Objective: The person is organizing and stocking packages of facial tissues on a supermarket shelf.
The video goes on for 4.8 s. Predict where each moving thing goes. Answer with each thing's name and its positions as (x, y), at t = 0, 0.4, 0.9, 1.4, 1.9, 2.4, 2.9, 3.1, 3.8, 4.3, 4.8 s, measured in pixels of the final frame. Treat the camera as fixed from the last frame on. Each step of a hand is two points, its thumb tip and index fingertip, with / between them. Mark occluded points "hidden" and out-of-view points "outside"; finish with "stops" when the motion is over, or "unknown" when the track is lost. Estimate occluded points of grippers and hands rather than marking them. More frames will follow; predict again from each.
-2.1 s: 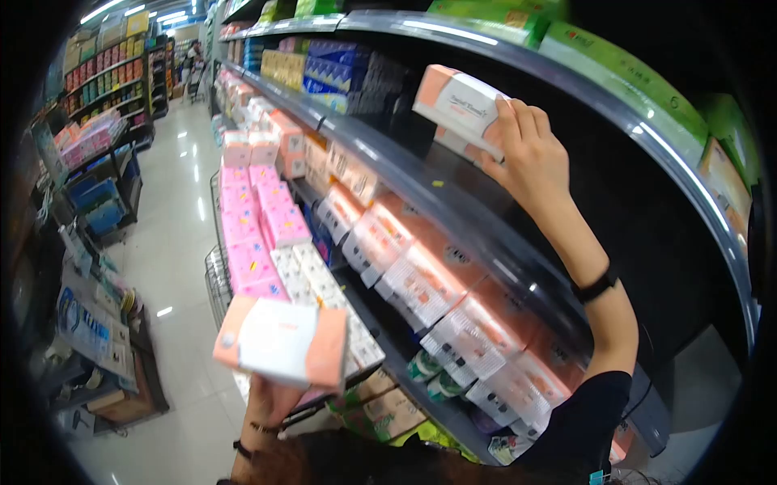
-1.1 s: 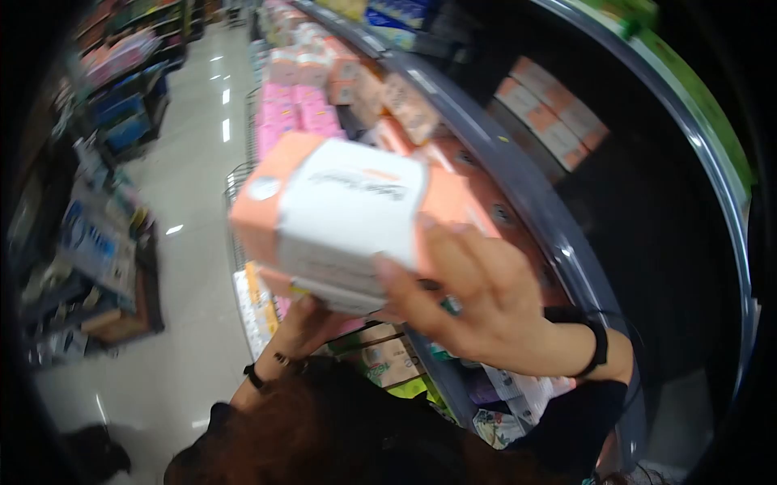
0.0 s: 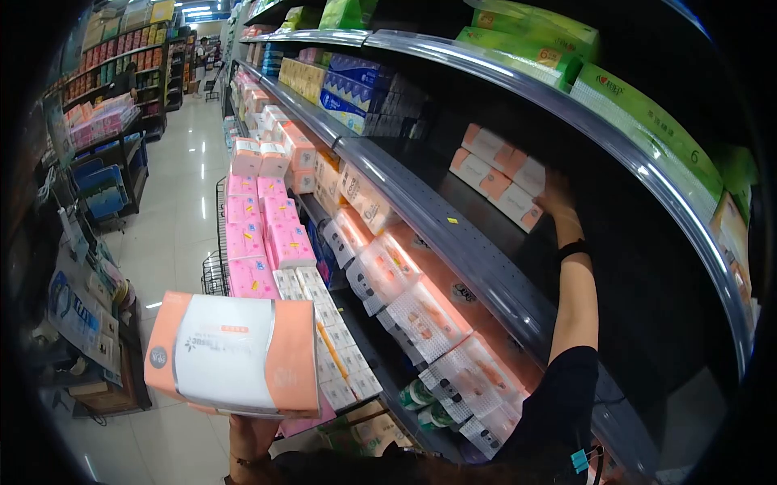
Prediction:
peach and white facial tissue pack: (243, 410) (256, 415) (273, 417) (274, 450) hidden hidden hidden hidden hidden (177, 307) (209, 325)
peach and white facial tissue pack: (233, 352) (252, 357) (274, 366) (274, 439) outside hidden hidden hidden hidden (178, 281) (210, 303)
peach and white facial tissue pack: (532, 177) (467, 204) (195, 349) (283, 385) outside outside (61, 401) (61, 379) (126, 310) (191, 317) (225, 325)
left hand: (229, 413)/(258, 363) (247, 403)/(279, 356) (238, 406)/(279, 381) (236, 437)/(287, 408) outside/(266, 484) unknown
right hand: (535, 197)/(546, 161) (513, 195)/(533, 140) (357, 390)/(339, 314) outside unknown

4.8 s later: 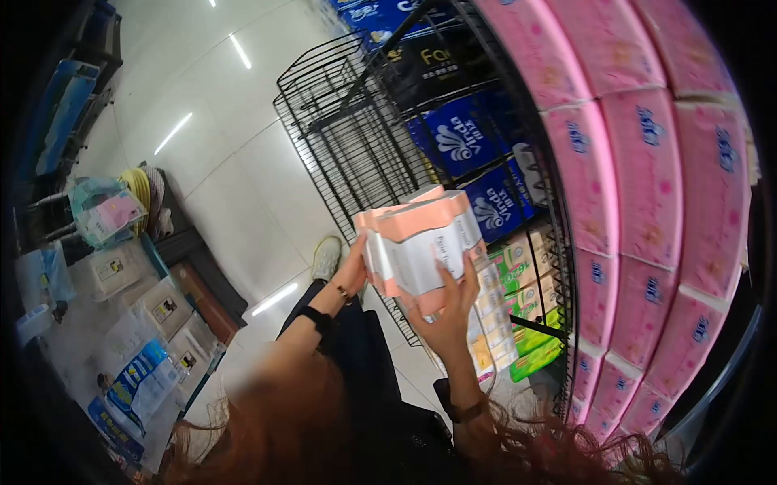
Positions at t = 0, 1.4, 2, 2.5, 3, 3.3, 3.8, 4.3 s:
peach and white facial tissue pack: (367, 230) (389, 221) (385, 218) (385, 218) (385, 218) (385, 218) (385, 218) hidden
peach and white facial tissue pack: (391, 221) (401, 260) (405, 239) (409, 247) (412, 256) stops
peach and white facial tissue pack: (425, 249) (455, 276) (449, 272) (422, 225) (401, 134) (402, 152) (406, 152) (417, 159)
left hand: (369, 229)/(386, 234) (400, 216)/(398, 222) (413, 247)/(379, 236) (406, 250)/(382, 234) (372, 219)/(365, 221) (343, 218)/(355, 220) (309, 211)/(333, 218) (312, 220)/(330, 225)
right hand: (422, 300)/(451, 264) (447, 328)/(491, 290) (439, 319)/(482, 281) (416, 269)/(458, 223) (396, 161)/(423, 125) (400, 184)/(420, 142) (398, 163)/(393, 134) (353, 231)/(363, 194)

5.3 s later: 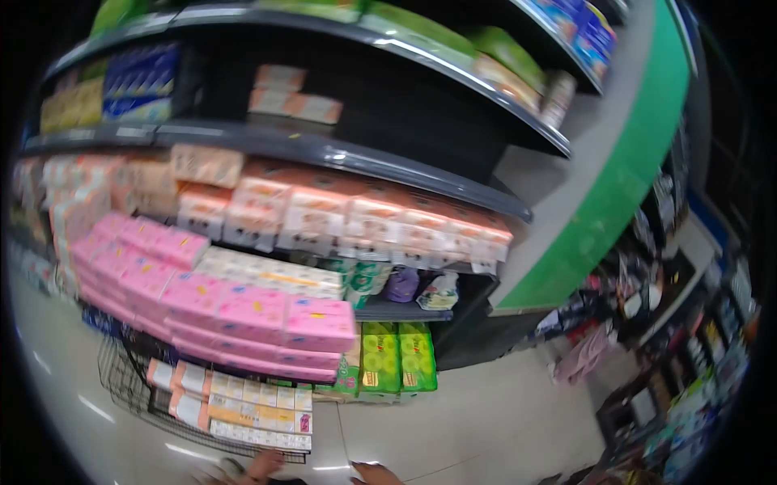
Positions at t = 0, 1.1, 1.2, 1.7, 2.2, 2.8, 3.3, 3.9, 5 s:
peach and white facial tissue pack: (318, 109) (318, 109) (318, 109) (300, 105) (293, 117) (291, 118) (314, 117) (243, 271) (255, 290)
peach and white facial tissue pack: (279, 79) (279, 79) (279, 79) (279, 79) (279, 79) (279, 79) (279, 79) (279, 79) (253, 90)
left hand: (300, 455)/(309, 455) (287, 304)/(271, 284) (290, 302)/(267, 280) (289, 298)/(270, 294) (288, 300)/(271, 293) (286, 299)/(262, 287) (286, 298)/(266, 287) (257, 287)/(231, 274) (266, 295)/(220, 293)
right hand: (377, 484)/(380, 469) (414, 180)/(406, 155) (397, 146)/(388, 119) (309, 121)/(304, 103) (298, 125)/(299, 103) (299, 121)/(305, 104) (311, 117)/(311, 96) (286, 229)/(254, 207) (269, 105)/(266, 78)

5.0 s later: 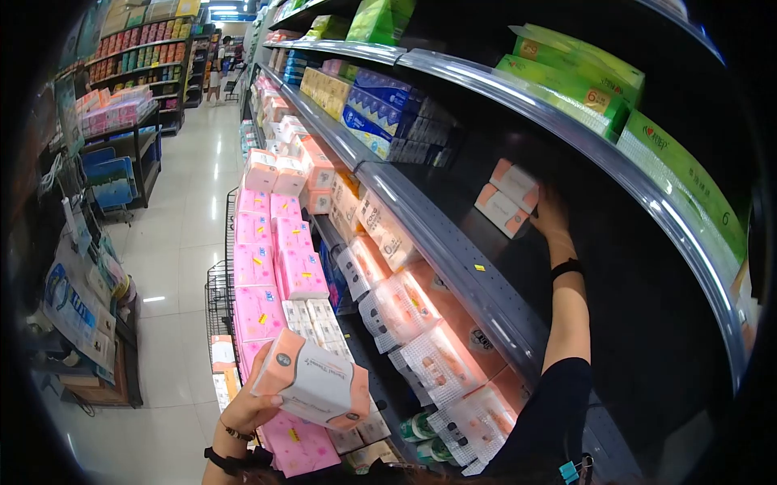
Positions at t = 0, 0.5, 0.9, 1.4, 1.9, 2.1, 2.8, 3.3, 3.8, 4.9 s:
peach and white facial tissue pack: (311, 380) (308, 381) (277, 375) outside hidden hidden (91, 386) (118, 315) (153, 281) (170, 306)
peach and white facial tissue pack: (516, 184) (495, 171) (301, 246) outside hidden hidden (86, 342) (127, 278) (176, 278) (239, 305)
left hand: (279, 401)/(277, 346) (272, 390)/(282, 349) (221, 412)/(242, 370) outside/(153, 465) unknown
right hand: (528, 216)/(540, 179) (522, 209)/(528, 169) (401, 316)/(383, 252) outside unknown

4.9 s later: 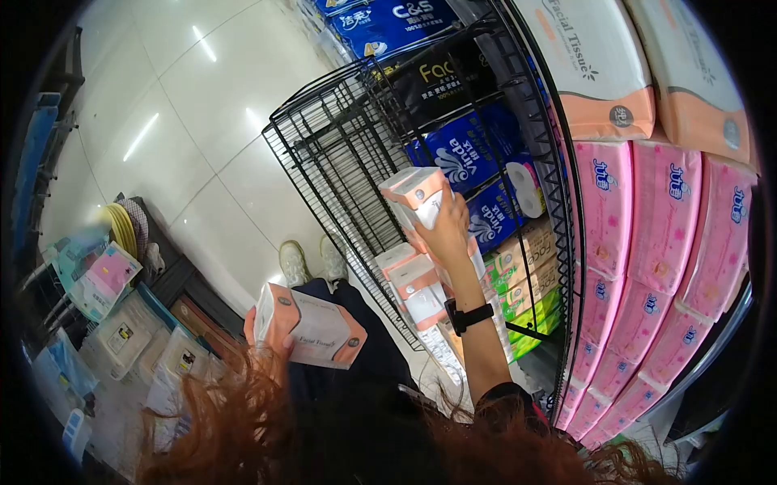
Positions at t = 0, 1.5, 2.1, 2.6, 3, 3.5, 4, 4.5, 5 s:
peach and white facial tissue pack: (310, 327) (344, 215) (370, 219) (373, 232) (377, 229) (364, 221) (286, 284) stops
peach and white facial tissue pack: (419, 200) (426, 214) (426, 214) (426, 214) (426, 214) (426, 214) (426, 214) (424, 206) (437, 171)
left hand: (291, 335)/(252, 304) (263, 323)/(278, 302) (259, 327)/(274, 310) unknown
right hand: (418, 224)/(449, 182) (344, 240)/(378, 182) (359, 239)/(379, 193) (334, 259)/(332, 223) (348, 233)/(351, 202) (346, 225)/(351, 200) (308, 264)/(313, 230) (416, 209)/(446, 166) (480, 154)/(464, 162)

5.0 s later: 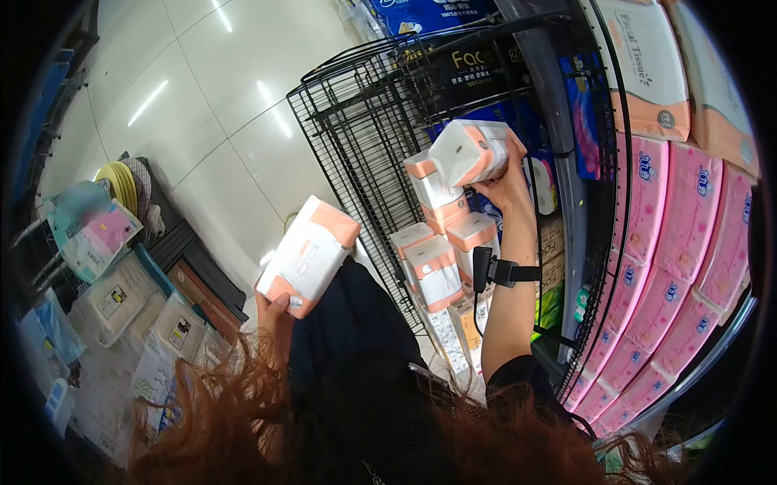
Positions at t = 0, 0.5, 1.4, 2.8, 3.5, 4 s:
peach and white facial tissue pack: (308, 256) (304, 251) (295, 248) (323, 253) (394, 202) (327, 260)
peach and white facial tissue pack: (471, 152) (467, 182) (471, 183) (450, 195) stops
left hand: (281, 292)/(273, 263) (277, 288)/(272, 263) (267, 282)/(265, 262) (292, 257)/(269, 222) (276, 267)/(288, 256) (288, 269)/(304, 239)
right hand: (516, 139)/(496, 147) (486, 161)/(499, 186) (442, 214)/(439, 164) (350, 267)/(343, 207) (383, 205)/(419, 176) (328, 256)/(343, 214)

